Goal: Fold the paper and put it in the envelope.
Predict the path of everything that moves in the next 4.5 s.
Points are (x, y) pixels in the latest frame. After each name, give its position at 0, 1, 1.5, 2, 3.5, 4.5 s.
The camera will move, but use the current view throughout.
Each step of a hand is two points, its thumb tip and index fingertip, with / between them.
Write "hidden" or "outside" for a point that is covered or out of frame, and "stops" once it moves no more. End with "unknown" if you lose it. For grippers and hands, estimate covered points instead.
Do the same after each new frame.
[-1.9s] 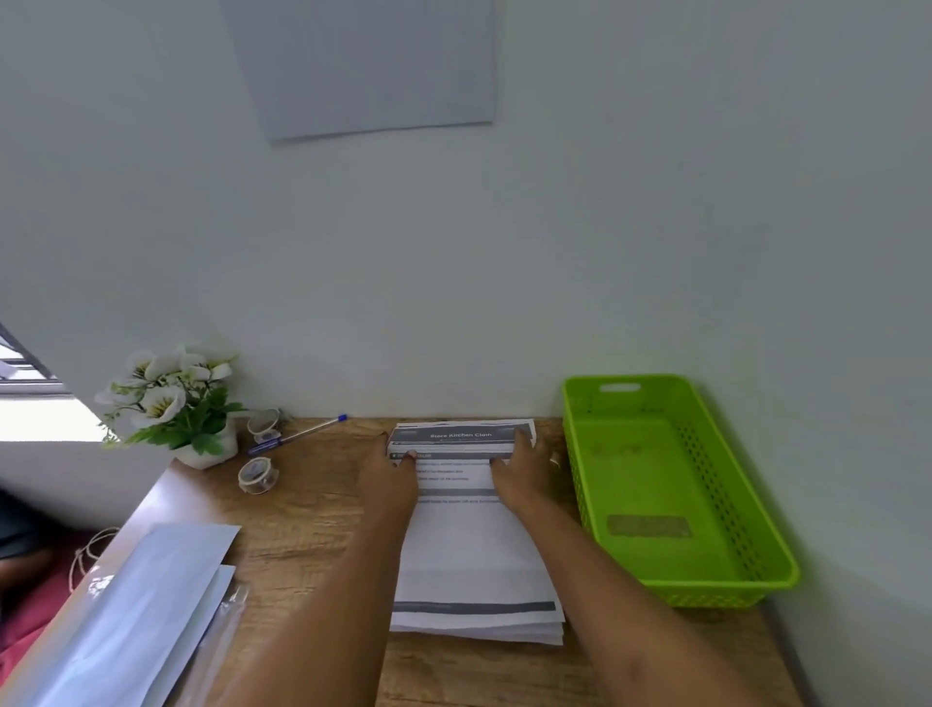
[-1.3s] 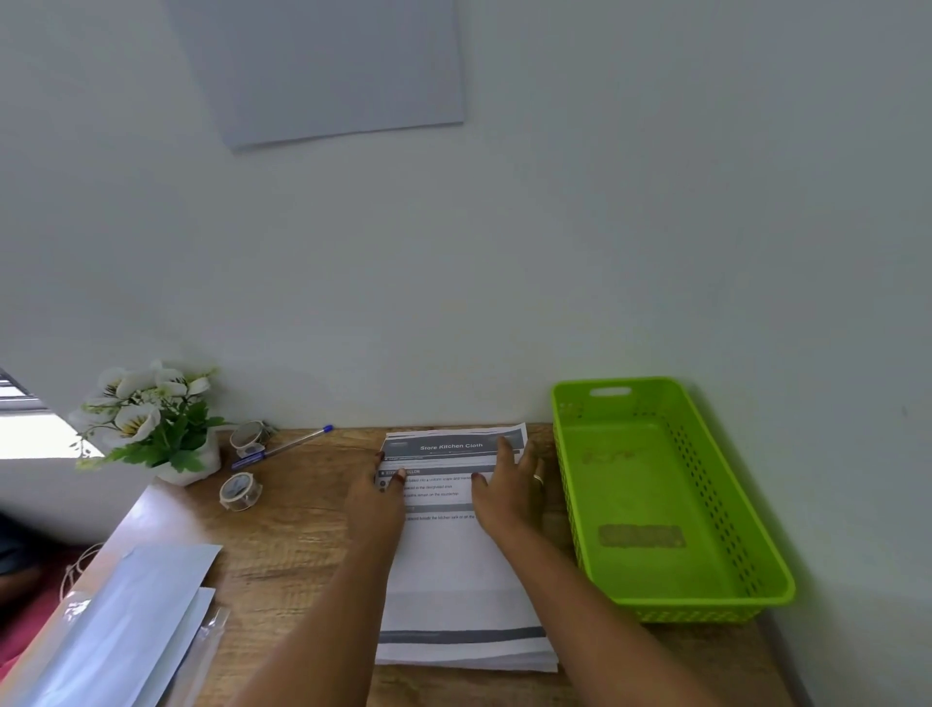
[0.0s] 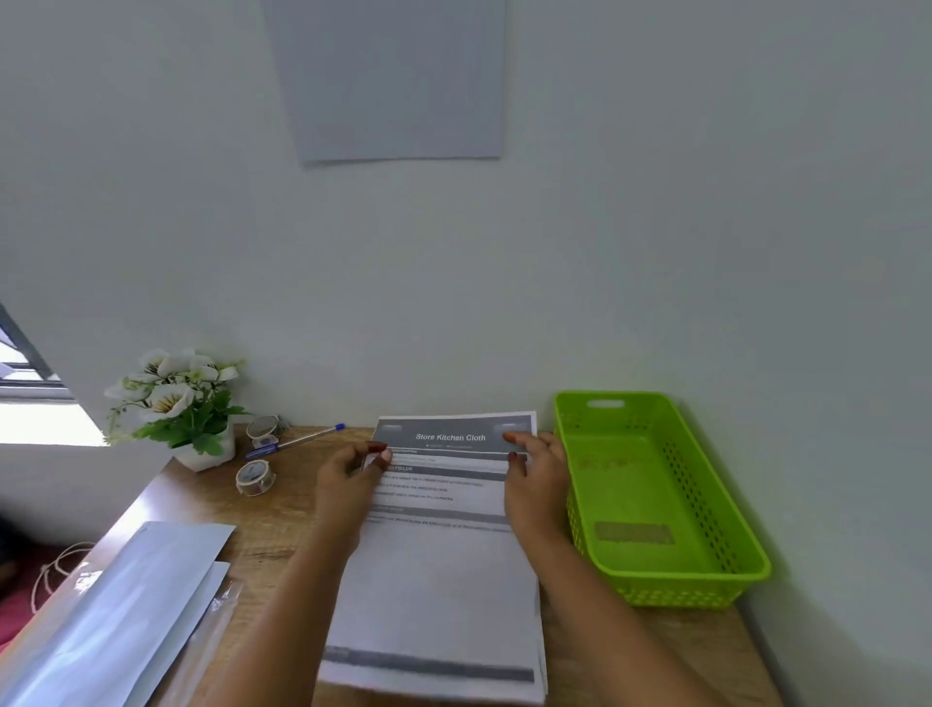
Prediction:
printed paper sheet: (441, 547) (457, 672) (493, 663) (490, 670) (475, 657) (469, 597)
left hand: (389, 456)/(388, 454) (404, 607)/(405, 600) (423, 594)/(438, 568) (430, 625)/(448, 607) (377, 576)/(379, 585) (389, 584)/(383, 547)
right hand: (520, 457)/(508, 435) (524, 616)/(521, 596) (508, 606)/(525, 582) (489, 613)/(484, 598) (554, 583)/(553, 586) (549, 602)/(547, 546)

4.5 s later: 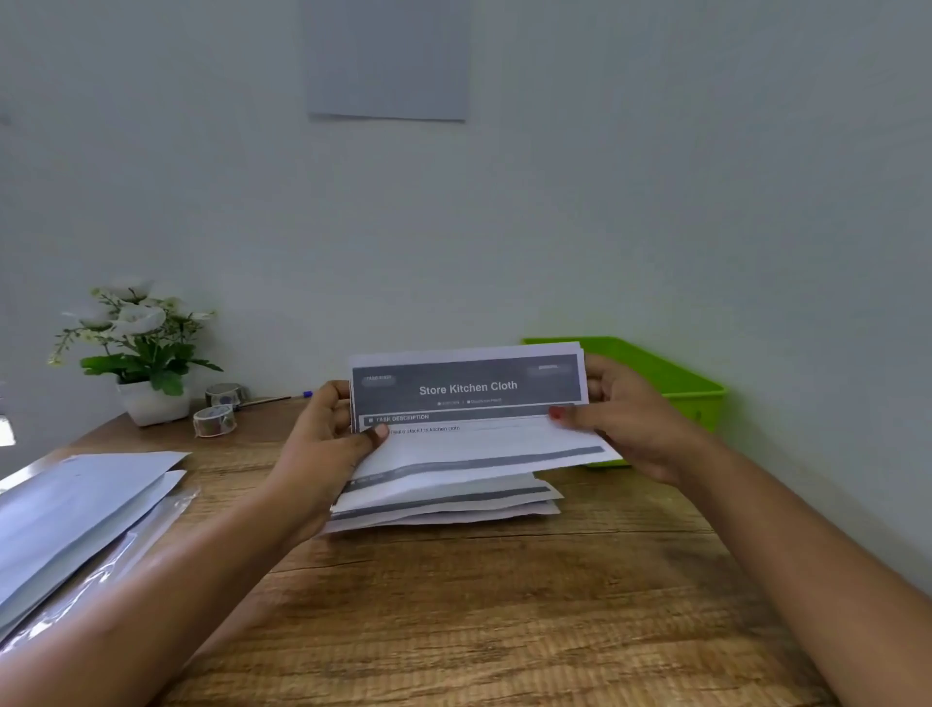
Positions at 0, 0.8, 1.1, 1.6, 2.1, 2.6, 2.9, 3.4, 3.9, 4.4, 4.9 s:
printed paper sheet: (470, 420) (470, 426) (458, 408) (455, 417) (448, 426) (447, 432) (457, 429) (487, 400) (464, 387) (417, 382) (515, 448)
left hand: (385, 427)/(379, 390) (387, 408)/(398, 392) (384, 423)/(369, 359) (382, 405)/(371, 368) (421, 414)/(426, 414) (414, 412)/(412, 411) (434, 418)/(443, 415) (383, 384)/(401, 394) (492, 360)/(493, 370) (394, 367)/(410, 363) (482, 436)/(493, 405)
right hand: (548, 416)/(539, 369) (555, 409)/(541, 402) (567, 356)/(542, 355) (539, 386)/(535, 374) (490, 416)/(491, 418) (525, 408)/(510, 414) (527, 396)/(523, 408) (566, 378)/(562, 390) (539, 377)/(540, 402) (519, 386)/(519, 393) (533, 423)/(514, 394)

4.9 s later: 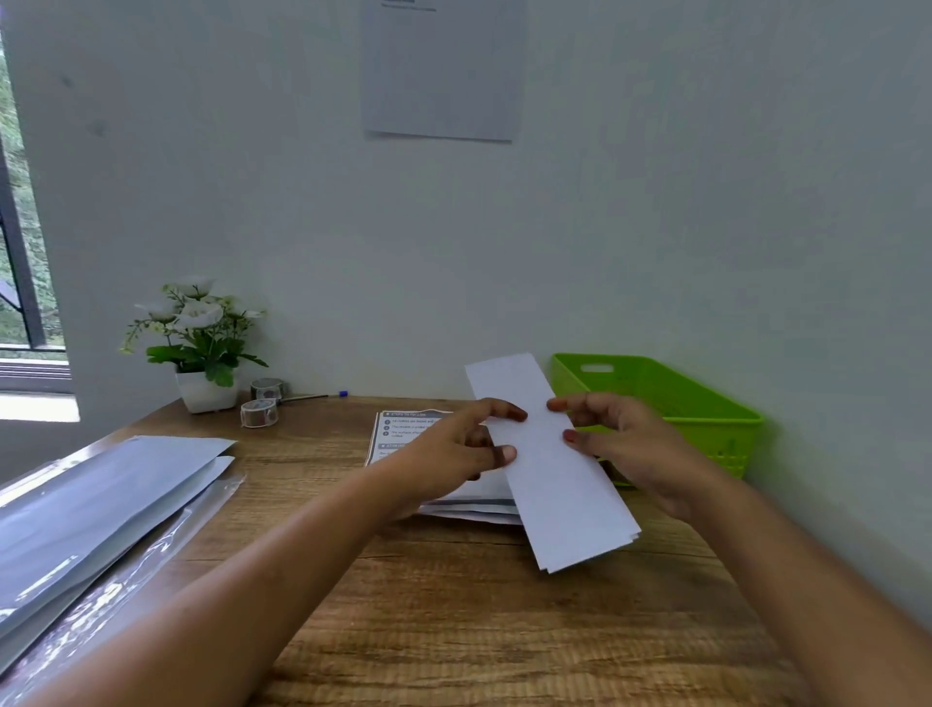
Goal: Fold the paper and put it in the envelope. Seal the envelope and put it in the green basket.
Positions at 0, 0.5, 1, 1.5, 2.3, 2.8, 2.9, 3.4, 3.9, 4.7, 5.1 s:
printed paper sheet: (550, 459) (569, 506) (561, 490) (561, 490) (561, 490) (561, 490) (561, 490) (561, 490) (561, 490) (550, 504) (564, 488)
white envelope: (105, 503) (105, 503) (105, 503) (92, 517) (145, 508) (330, 430) (386, 421) (475, 383) (463, 432) (456, 443) (452, 441)
left hand: (513, 446)/(526, 417) (510, 495)/(501, 462) (411, 416)/(415, 399) (189, 472)/(121, 466) (177, 430)/(154, 409) (250, 363)/(234, 361) (295, 364)/(281, 363) (468, 398)/(456, 377) (442, 432)/(474, 430) (494, 491)/(498, 457) (466, 462)/(515, 450)
right hand: (564, 437)/(547, 408) (541, 475)/(546, 459) (443, 446)/(447, 432) (178, 500)/(208, 468) (235, 473)/(235, 442) (370, 410)/(385, 391) (419, 412)/(424, 395) (501, 407)/(502, 382) (488, 463)/(460, 445) (535, 487)/(541, 448) (557, 469)/(538, 440)

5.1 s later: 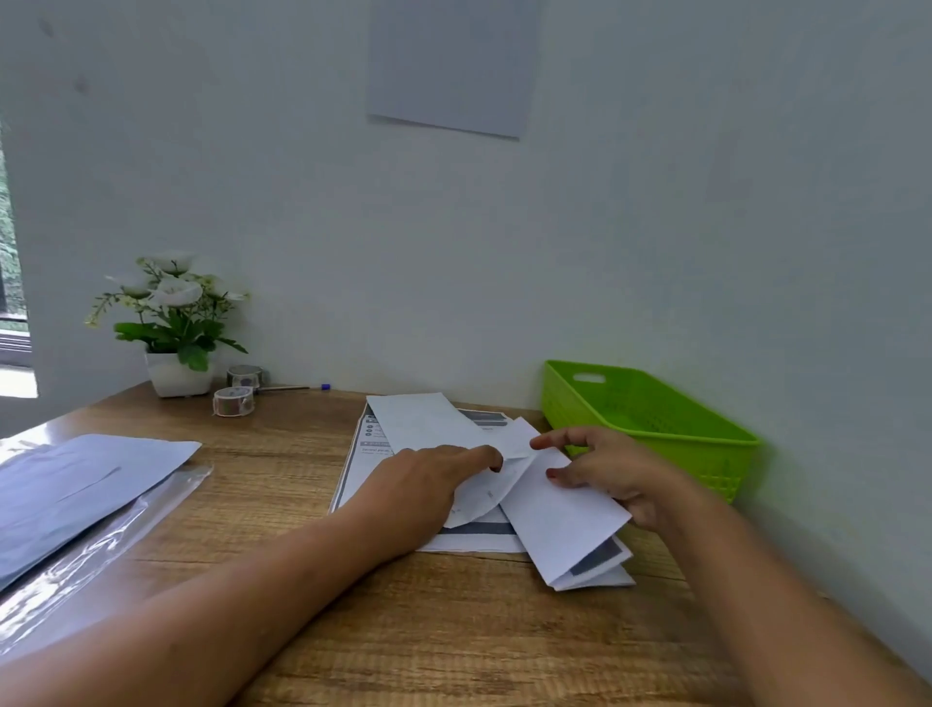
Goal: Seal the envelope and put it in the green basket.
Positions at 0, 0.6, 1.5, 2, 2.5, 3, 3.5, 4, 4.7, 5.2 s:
printed paper sheet: (558, 503) (569, 437) (569, 491) (602, 502) (593, 486) (545, 502) (520, 453) hidden hidden hidden
white envelope: (440, 445) (439, 439) (443, 442) (445, 435) (450, 433) (442, 427) (438, 425) (479, 440) stops
left hand: (452, 468)/(505, 457) (470, 467)/(494, 440) (452, 470)/(479, 457) (453, 473)/(478, 441) (463, 459)/(501, 433) (470, 452)/(505, 421) (451, 445)/(490, 415) (482, 473)/(529, 444) (466, 481)/(529, 457) (443, 466)/(465, 442)
right hand: (547, 480)/(529, 448) (573, 429)/(556, 390) (555, 458)/(541, 431) (566, 492)/(530, 485) (568, 490)/(538, 479) (533, 431)/(550, 445) (546, 461)/(544, 450) (522, 450)/(528, 434) (536, 454)/(528, 449) (503, 507)/(498, 466)

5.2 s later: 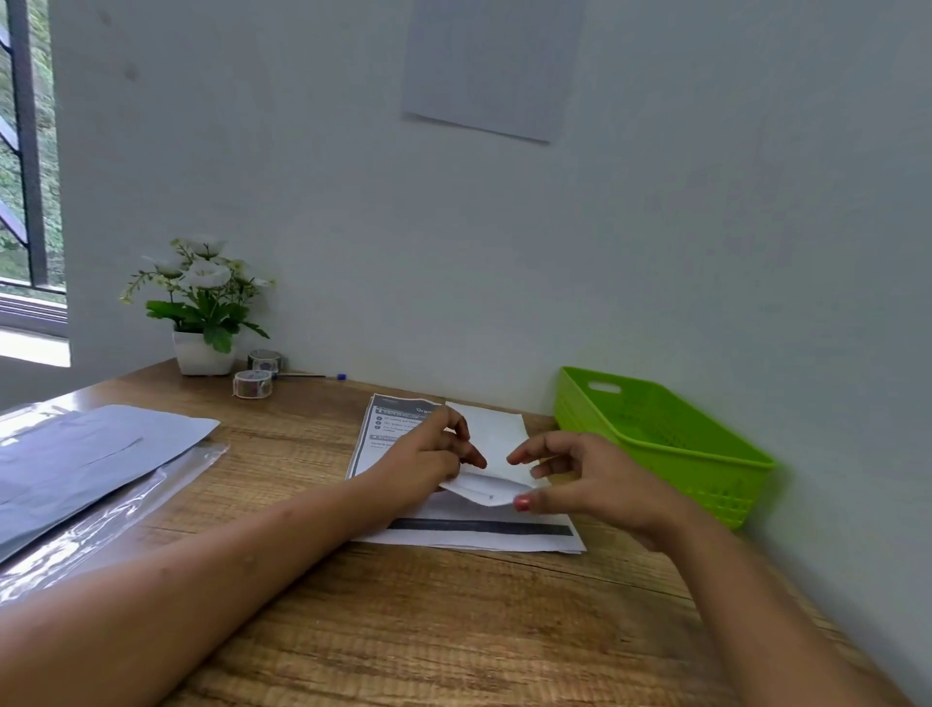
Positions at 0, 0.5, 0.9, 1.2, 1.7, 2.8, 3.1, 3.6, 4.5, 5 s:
white envelope: (489, 446) (486, 449) (484, 450) (491, 438) (495, 437) (498, 436) (494, 437) (495, 435) (510, 427) (496, 410)
left hand: (451, 463)/(475, 441) (497, 483)/(491, 467) (465, 474)/(482, 454) (452, 467)/(485, 456) (475, 455)/(484, 457) (489, 446)/(483, 441) (465, 439)/(463, 434) (457, 438)/(447, 430) (479, 428)/(484, 434) (506, 429)/(516, 411)
right hand: (508, 508)/(506, 467) (518, 482)/(527, 501) (483, 494)/(475, 475) (483, 488)/(466, 479) (498, 458)/(492, 457) (509, 451)/(505, 461) (516, 447)/(515, 456) (518, 448)/(519, 458) (524, 436)/(514, 440) (507, 432)/(507, 437)

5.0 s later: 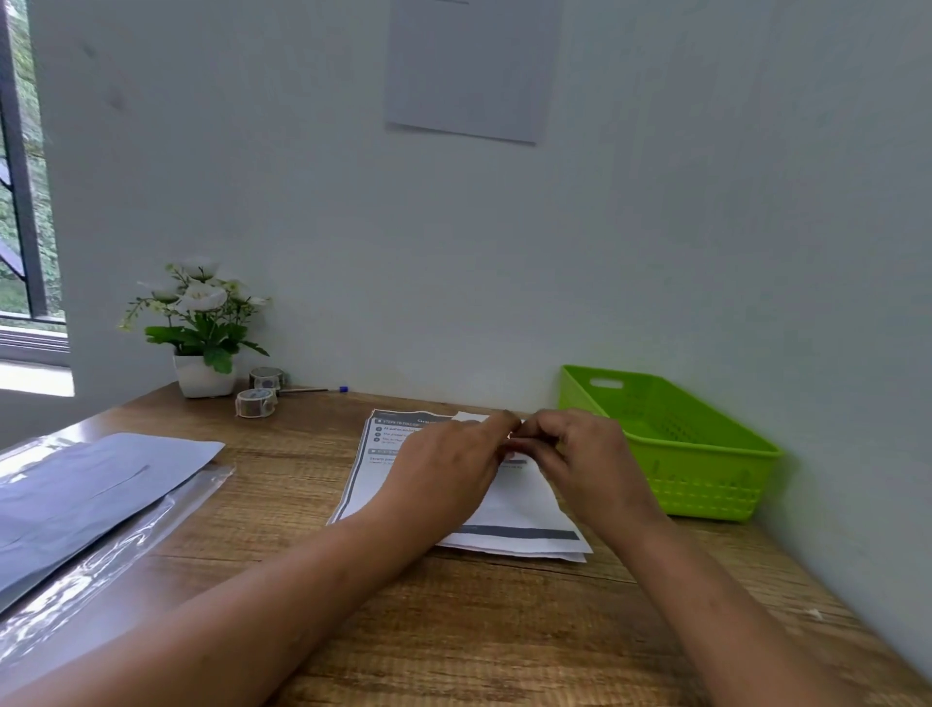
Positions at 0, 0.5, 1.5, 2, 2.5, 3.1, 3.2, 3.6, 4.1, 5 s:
white envelope: (495, 423) (511, 425) (436, 431) (418, 474) (428, 484) (424, 475) stops
small clear tape roll: (256, 404) (256, 404) (256, 404) (256, 404) (256, 404) (256, 404) (256, 404) (268, 397) (390, 389) (477, 427)
left hand: (509, 434)/(518, 415) (490, 405)/(499, 405) (330, 398)/(327, 402) (323, 435)/(338, 419) (446, 480)/(441, 447) (282, 404)/(276, 393) (251, 409)/(242, 401) (261, 409)/(256, 397) (398, 397)/(388, 397) (485, 434)/(468, 432)
right hand: (510, 437)/(511, 443) (499, 434)/(520, 411) (527, 446)/(551, 392) (503, 495)/(527, 450) (458, 490)/(486, 455) (415, 447)/(420, 428) (377, 440)/(379, 425) (329, 453)/(335, 435) (409, 398)/(423, 378) (526, 423)/(529, 426)

